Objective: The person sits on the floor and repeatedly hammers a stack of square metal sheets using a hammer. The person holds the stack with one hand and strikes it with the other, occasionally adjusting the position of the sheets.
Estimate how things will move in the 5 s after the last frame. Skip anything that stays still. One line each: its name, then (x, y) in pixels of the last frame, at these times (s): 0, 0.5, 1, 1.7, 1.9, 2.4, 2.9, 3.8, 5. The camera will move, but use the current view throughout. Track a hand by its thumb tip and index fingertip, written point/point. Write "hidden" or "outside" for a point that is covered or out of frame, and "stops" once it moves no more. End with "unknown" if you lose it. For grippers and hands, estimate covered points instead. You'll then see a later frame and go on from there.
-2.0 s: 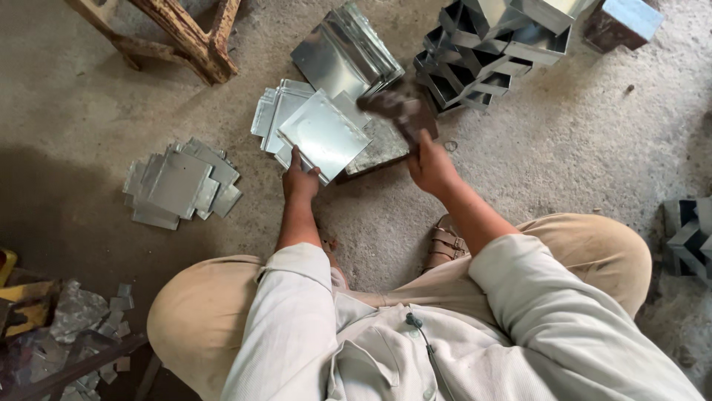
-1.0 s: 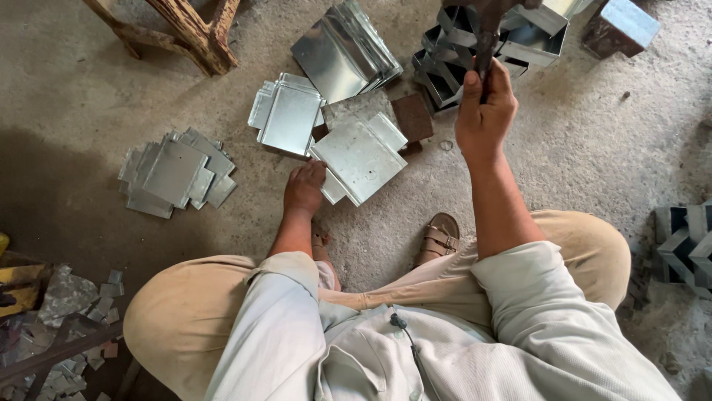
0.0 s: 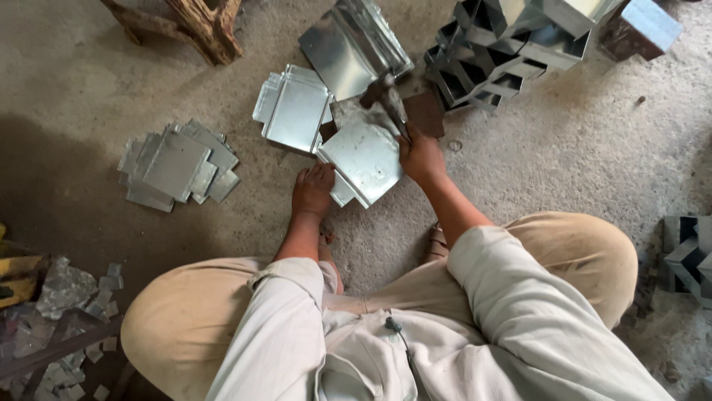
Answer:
notched square metal sheet: (363, 160) (362, 160) (360, 154) (356, 120) (353, 122) (352, 128) (356, 136) (351, 135) (347, 135)
hammer: (394, 109) (385, 117) (403, 126) (438, 135) (437, 136) (433, 140) (442, 144) (678, 172) (454, 88)
left hand: (324, 178)/(332, 166) (324, 180)/(331, 174) (320, 174)/(325, 161) (341, 107)/(332, 104) (336, 85)/(327, 77) (394, 140)/(386, 126) (341, 139)/(297, 116) (330, 146)/(309, 142) (325, 145)/(297, 144)
right hand: (400, 134)/(406, 118) (398, 138)/(402, 120) (415, 149)/(423, 133) (440, 157)/(445, 153) (436, 159)/(443, 154) (432, 162)/(443, 158) (447, 169)/(448, 163) (608, 142)/(646, 139) (448, 127)/(438, 145)

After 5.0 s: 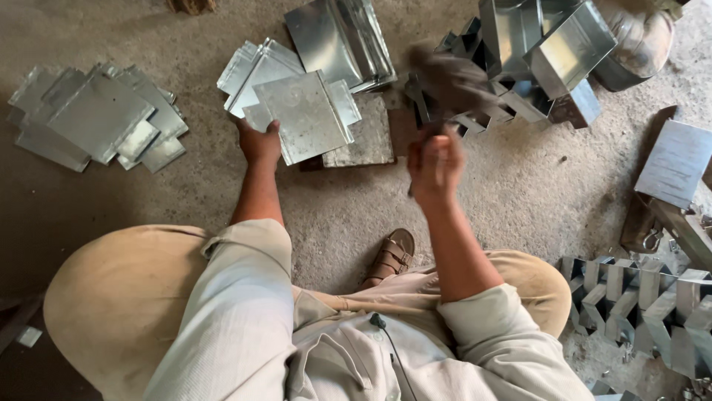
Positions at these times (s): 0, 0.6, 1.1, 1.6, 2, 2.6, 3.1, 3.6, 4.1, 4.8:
notched square metal sheet: (303, 117) (305, 115) (309, 119) (310, 119) (309, 124) (309, 122) (313, 129) (310, 126) (315, 123) (316, 123)
hammer: (447, 104) (450, 105) (459, 91) (428, 101) (379, 139) (384, 115) (382, 131) (366, 143) (365, 145) (387, 103)
left hand: (277, 123)/(242, 112) (283, 124)/(250, 113) (285, 123)/(254, 113) (285, 126)/(258, 117) (285, 123)/(257, 114) (283, 129)/(256, 117) (287, 127)/(259, 114) (286, 131)/(260, 118) stops
right hand: (435, 140)/(418, 153) (438, 142)/(423, 149) (439, 127)/(424, 138) (421, 134)/(410, 150) (381, 150)/(385, 162) (385, 145)/(385, 161) (385, 152)/(387, 161) (374, 153)/(381, 164) (376, 156)/(382, 164) (390, 136)/(392, 147)

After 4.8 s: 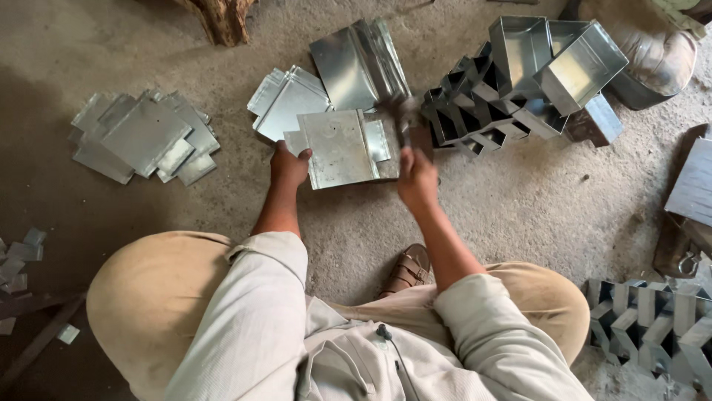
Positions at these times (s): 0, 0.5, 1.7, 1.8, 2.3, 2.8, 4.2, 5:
hammer: (403, 128) (395, 155) (406, 125) (451, 98) (401, 117) (427, 121) (484, 139) (382, 151)
left hand: (309, 155)/(287, 147) (310, 152)/(288, 145) (308, 160)/(285, 146) (308, 159)/(285, 145) (307, 159)/(287, 143) (308, 157)/(289, 144) (314, 169)/(277, 138) (312, 168)/(281, 135)
right hand: (406, 158)/(407, 170) (390, 172)/(400, 184) (403, 154)/(408, 161) (429, 144)/(430, 150) (402, 152)/(408, 157) (419, 153)/(418, 155) (430, 152)/(436, 143) (391, 176)/(399, 172)

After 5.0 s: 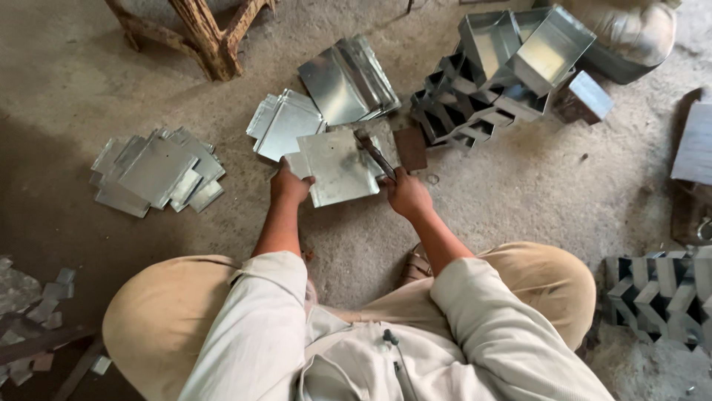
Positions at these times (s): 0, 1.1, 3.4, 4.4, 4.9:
hammer: (376, 155) (389, 151) (402, 128) (433, 68) (385, 156)
left hand: (313, 180)/(282, 153) (316, 181)/(297, 158) (310, 186)/(289, 162) (310, 169)/(300, 169) (306, 156)/(300, 155)
right hand: (388, 178)/(396, 173) (395, 181)/(403, 166) (396, 168)/(400, 154) (413, 124)/(414, 126) (399, 164)/(405, 157)

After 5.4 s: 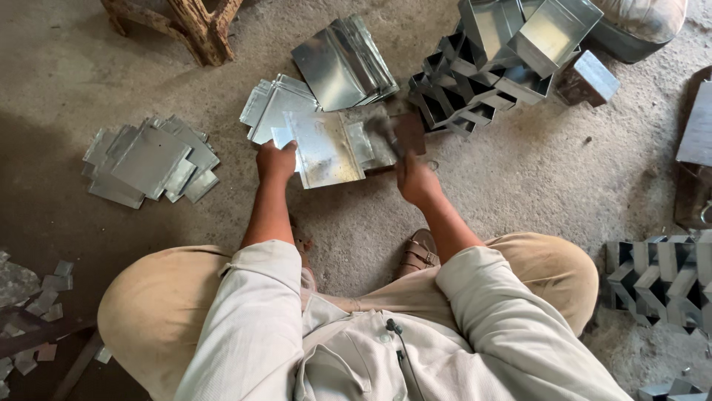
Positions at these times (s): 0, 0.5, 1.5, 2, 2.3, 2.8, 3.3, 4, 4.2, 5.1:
notched square metal sheet: (324, 148) (323, 149) (321, 152) (325, 156) (326, 159) (324, 161) (304, 140) (337, 161) (335, 160) (326, 147)
hammer: (390, 139) (388, 149) (386, 162) (398, 139) (392, 138) (379, 145) (417, 158) (423, 134) (444, 91) (472, 100)
left hand: (294, 145)/(287, 144) (293, 144)/(285, 144) (291, 143)/(283, 144) (296, 150)/(289, 148) (298, 153)/(290, 150) (294, 154)/(287, 150) (300, 147)/(295, 140) (310, 168)/(301, 170) (307, 162)/(293, 165) (307, 154)/(278, 153)
right hand: (399, 162)/(405, 152) (395, 169)/(405, 156) (397, 182)/(404, 171) (399, 163)/(408, 159) (391, 161)/(400, 157) (387, 167)/(396, 159) (407, 165)/(412, 177) (416, 151)/(418, 164) (431, 127)/(431, 135) (445, 139)/(443, 141)

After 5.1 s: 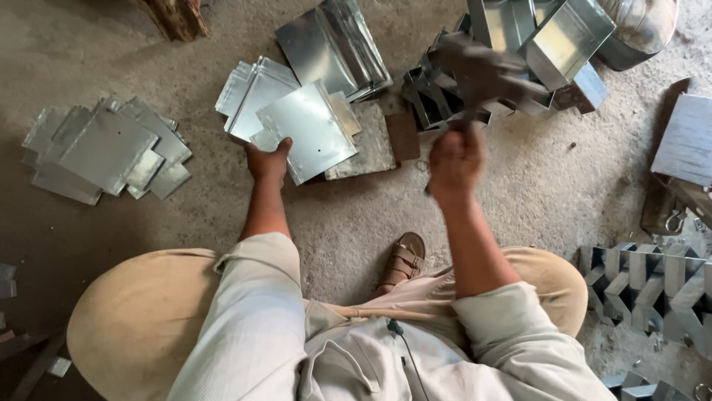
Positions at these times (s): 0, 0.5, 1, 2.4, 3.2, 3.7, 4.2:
notched square metal sheet: (308, 131) (307, 131) (313, 138) (323, 149) (322, 146) (319, 152) (320, 152)
hammer: (474, 95) (404, 115) (385, 142) (498, 133) (369, 153) (402, 150) (446, 142)
left hand: (288, 140)/(254, 137) (289, 143)/(258, 139) (293, 144)/(269, 138) (300, 159)/(245, 135) stops
right hand: (443, 135)/(440, 136) (408, 152)/(412, 156) (391, 162)/(395, 163) (463, 168)/(439, 163) (385, 164)/(390, 170) (401, 163)/(400, 161) (419, 158)/(412, 149)

